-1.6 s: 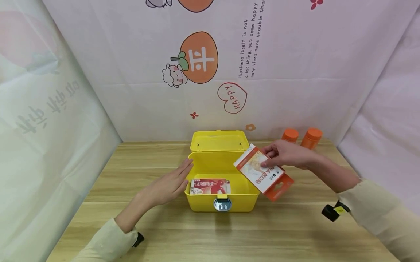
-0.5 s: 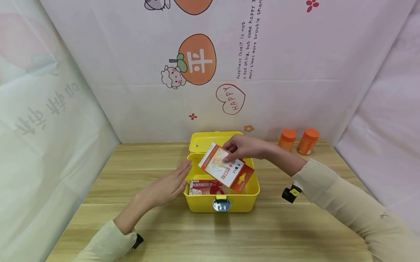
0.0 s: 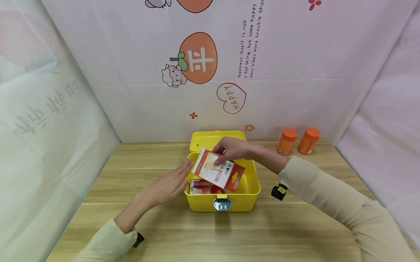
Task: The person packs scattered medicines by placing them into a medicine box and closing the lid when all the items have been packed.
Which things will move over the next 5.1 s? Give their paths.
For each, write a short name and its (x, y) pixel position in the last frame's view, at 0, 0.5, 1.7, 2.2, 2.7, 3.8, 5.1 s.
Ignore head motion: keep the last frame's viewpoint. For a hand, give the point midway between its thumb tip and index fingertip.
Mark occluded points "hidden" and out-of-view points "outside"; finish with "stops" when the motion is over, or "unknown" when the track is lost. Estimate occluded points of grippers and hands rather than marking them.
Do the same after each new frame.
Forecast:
white and orange bandage box: (218, 170) (212, 179) (211, 185) stops
right hand: (216, 162) (208, 171) (206, 181) (225, 167) (247, 153) (287, 133) (294, 136)

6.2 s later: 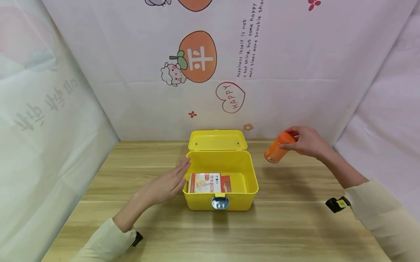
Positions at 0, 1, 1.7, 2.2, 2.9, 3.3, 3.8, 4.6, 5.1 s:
orange medicine bottle: (280, 148) (263, 151) (245, 159) (240, 166) (237, 170) (238, 169) (236, 175) (235, 182) (236, 183)
right hand: (286, 141) (269, 143) (250, 152) (243, 160) (240, 165) (240, 165) (239, 172) (238, 181) (239, 183)

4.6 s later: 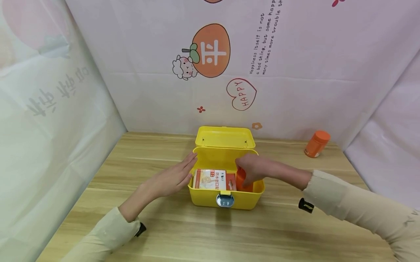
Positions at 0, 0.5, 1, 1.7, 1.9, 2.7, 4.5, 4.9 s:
right hand: (246, 180) (246, 183) (248, 185) (250, 180) (257, 169) (292, 146) (322, 136) (326, 138)

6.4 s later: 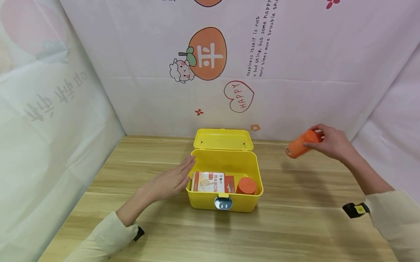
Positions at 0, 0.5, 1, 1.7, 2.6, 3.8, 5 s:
orange medicine bottle: (303, 144) (295, 145) (282, 150) (264, 150) (247, 158) (240, 169) (243, 172)
right hand: (311, 138) (302, 140) (289, 144) (271, 145) (249, 154) (242, 167) (237, 164)

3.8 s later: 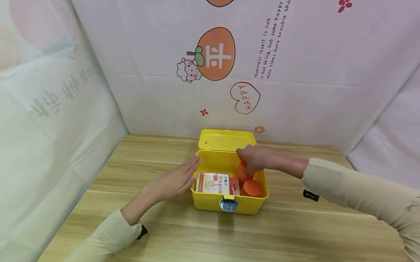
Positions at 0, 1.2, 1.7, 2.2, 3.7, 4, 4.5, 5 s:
yellow medicine box lid: (228, 140) (228, 140) (228, 140) (228, 140) (228, 139) (229, 136) (230, 132) (230, 128)
left hand: (202, 170) (202, 170) (196, 153) (202, 142) (208, 142) (209, 141) (207, 138) (206, 136)
right hand: (248, 169) (243, 166) (252, 143) (266, 139) (260, 143) (261, 142) (262, 139) (264, 137)

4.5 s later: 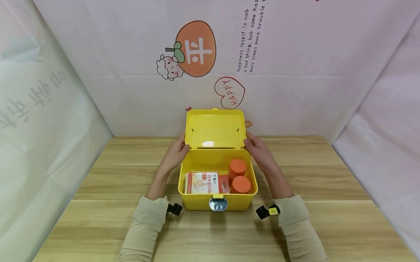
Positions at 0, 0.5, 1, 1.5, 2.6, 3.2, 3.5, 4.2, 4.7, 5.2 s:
yellow medicine box lid: (216, 129) (215, 125) (215, 123) (216, 124) (217, 129) (218, 135) (218, 138) (218, 145) (218, 151) (218, 157)
left hand: (192, 136) (191, 134) (189, 133) (189, 133) (185, 136) (186, 141) (186, 145) (186, 149) (185, 148) (186, 152)
right hand: (248, 134) (250, 133) (251, 131) (254, 130) (256, 134) (257, 140) (257, 142) (258, 147) (257, 148) (255, 151)

